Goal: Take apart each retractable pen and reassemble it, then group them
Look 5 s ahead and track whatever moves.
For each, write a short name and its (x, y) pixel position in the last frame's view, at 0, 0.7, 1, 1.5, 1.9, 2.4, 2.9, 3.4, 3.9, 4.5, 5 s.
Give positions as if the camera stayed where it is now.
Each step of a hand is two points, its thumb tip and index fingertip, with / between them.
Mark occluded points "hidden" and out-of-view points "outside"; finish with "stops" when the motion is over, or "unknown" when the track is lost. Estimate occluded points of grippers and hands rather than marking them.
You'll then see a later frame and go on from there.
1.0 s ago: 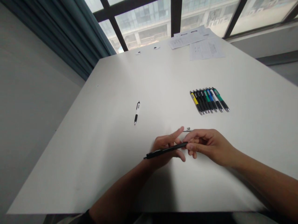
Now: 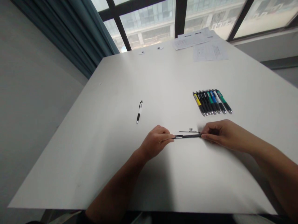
black retractable pen: (186, 136) (187, 136) (189, 137) (179, 126) (176, 123) (175, 124) (182, 134) (178, 130) (179, 131) stops
thin ink refill: (189, 132) (189, 132) (190, 133) (206, 117) (210, 117) (206, 119) (200, 121) (195, 123) (196, 125) (197, 128) hidden
small metal spring: (194, 131) (194, 131) (194, 131) (194, 131) (194, 131) (194, 131) (194, 131) (194, 131) (200, 123) (199, 127) hidden
left hand: (173, 140)/(175, 138) (176, 139)/(175, 130) (182, 141)/(181, 138) (172, 131)/(173, 132) (169, 128)/(170, 129) (167, 129)/(169, 128) (177, 138)/(176, 135) (174, 134)/(176, 131) stops
right hand: (201, 137)/(206, 140) (202, 130)/(203, 130) (202, 134)/(201, 136) (219, 121)/(223, 120) (225, 119)/(231, 121) (219, 119)/(226, 121) (202, 129)/(204, 134) (198, 133)/(197, 127) (206, 124)/(205, 126) (205, 129)/(202, 130) (194, 137)/(192, 124)

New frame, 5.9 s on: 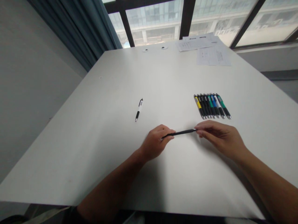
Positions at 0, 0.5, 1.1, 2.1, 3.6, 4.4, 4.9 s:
black retractable pen: (179, 133) (179, 134) (179, 135) (180, 137) (179, 139) (187, 112) (195, 107)
left hand: (172, 136)/(176, 134) (174, 138)/(178, 135) (174, 139)/(178, 136) (175, 140)/(178, 136) (176, 133)/(168, 119) (143, 116)/(139, 111) (139, 116)/(137, 116)
right hand: (198, 132)/(197, 130) (198, 130)/(198, 130) (199, 131)/(198, 130) (197, 131)/(204, 144) (182, 151)/(180, 155) (193, 125)/(197, 132) (198, 119)/(201, 125)

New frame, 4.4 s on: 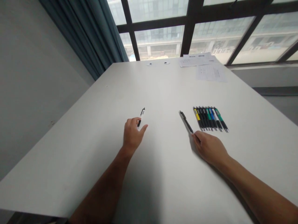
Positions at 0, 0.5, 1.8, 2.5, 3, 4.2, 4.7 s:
black retractable pen: (187, 123) (195, 119) stops
white pen with black grip: (141, 117) (142, 118) (181, 135) (180, 136) (180, 136) (184, 139) (164, 151)
left hand: (145, 125)/(141, 119) (140, 125)/(139, 125) (164, 138)/(163, 136) (162, 135)/(162, 139) (162, 134)/(161, 142) (173, 147)/(168, 146) (186, 163)/(177, 156)
right hand: (193, 136)/(196, 143) (197, 130)/(200, 136) (199, 137)/(199, 135) (200, 137)/(199, 141) (199, 136)/(199, 144) (200, 133)/(197, 133) (185, 152)/(184, 160)

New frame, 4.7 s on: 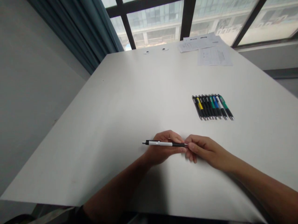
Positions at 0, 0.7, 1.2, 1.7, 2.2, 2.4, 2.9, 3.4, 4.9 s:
white pen with black grip: (165, 144) (166, 145) (165, 137) (165, 137) (165, 137) (165, 137) (165, 137) (160, 132) (158, 133)
thin ink refill: hidden hidden hidden hidden hidden hidden hidden (180, 134) (186, 131)
silver pen tip cone: hidden hidden (187, 137) (187, 137) (187, 138) (187, 139) (190, 136) (192, 133) (190, 131)
left hand: (189, 154)/(179, 147) (178, 139)/(167, 150) (175, 131)/(166, 145) (174, 130)/(167, 145) (174, 130)/(167, 148) (174, 130)/(168, 150) (181, 137)/(178, 140) (174, 130)/(171, 135) (171, 131)/(174, 135)
right hand: (187, 144)/(186, 151) (187, 141)/(189, 155) (187, 142)/(183, 142) (185, 140)/(185, 137) (189, 142)/(185, 142) (192, 144)/(186, 145) (188, 145)/(183, 140) (194, 136)/(191, 136) (200, 135)/(199, 137)

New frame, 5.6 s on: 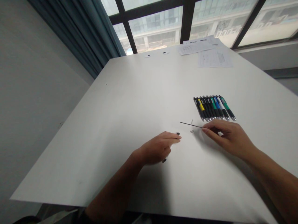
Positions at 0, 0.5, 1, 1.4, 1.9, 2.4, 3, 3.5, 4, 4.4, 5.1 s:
white pen with black grip: (172, 145) (163, 131) (163, 131) (163, 131) (166, 131) (174, 135) (180, 140) (179, 140) (177, 133) (168, 132) (169, 134)
thin ink refill: (191, 125) (190, 131) (183, 142) (179, 144) (177, 144) (177, 144) (177, 144) (177, 144) (177, 144) (180, 141) (200, 132)
left hand: (170, 147)/(183, 145) (167, 141)/(174, 147) (176, 143)/(175, 146) (175, 144)/(171, 146) (168, 134)/(170, 132) (175, 137)/(176, 135) (183, 144)/(182, 142) (183, 143)/(183, 141) (179, 137)/(180, 135) (171, 132)/(170, 127) (174, 136)/(174, 134)
right hand: (204, 130)/(204, 133) (203, 135)/(203, 138) (201, 142)/(203, 147) (204, 137)/(204, 137) (204, 124)/(201, 124) (204, 131)/(204, 124) (199, 144)/(198, 137) (198, 142)/(197, 138) (189, 151)/(188, 140) (191, 143)/(191, 146) (213, 133)/(216, 134)

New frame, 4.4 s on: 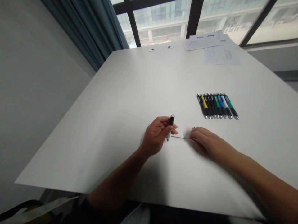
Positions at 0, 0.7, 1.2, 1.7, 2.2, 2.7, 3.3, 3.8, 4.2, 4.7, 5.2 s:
white pen with black grip: (170, 127) (170, 129) (177, 133) (172, 133) (188, 141) (190, 143) (190, 143) (188, 138) (188, 140) (189, 142) (188, 143)
thin ink refill: (181, 138) (202, 129) (191, 134) (175, 117) (198, 135) (199, 139) (199, 139) hidden hidden hidden hidden
silver pen tip cone: (193, 128) (193, 128) (193, 128) (193, 128) (193, 128) (193, 128) (193, 128) (194, 128) (203, 132) (195, 140) (194, 141)
small metal spring: hidden hidden hidden (199, 127) (210, 131) (205, 135) (202, 137) hidden hidden hidden hidden
left hand: (172, 127)/(171, 123) (175, 132)/(175, 129) (181, 136)/(180, 134) (170, 126)/(175, 130) (188, 142)/(187, 147) (190, 144)/(187, 151) (190, 144)/(187, 150) (187, 139)/(186, 145) (189, 141)/(187, 149) (187, 144)/(186, 152) (187, 145)/(186, 151)
right hand: (192, 140)/(191, 143) (215, 130)/(218, 132) (198, 143)/(195, 125) (202, 129)/(200, 131) (211, 133)/(212, 132) (208, 136)/(208, 134) (205, 139)/(205, 138) (197, 132)/(192, 131) (204, 136)/(203, 132) (198, 142)/(195, 142) (194, 142)/(196, 147)

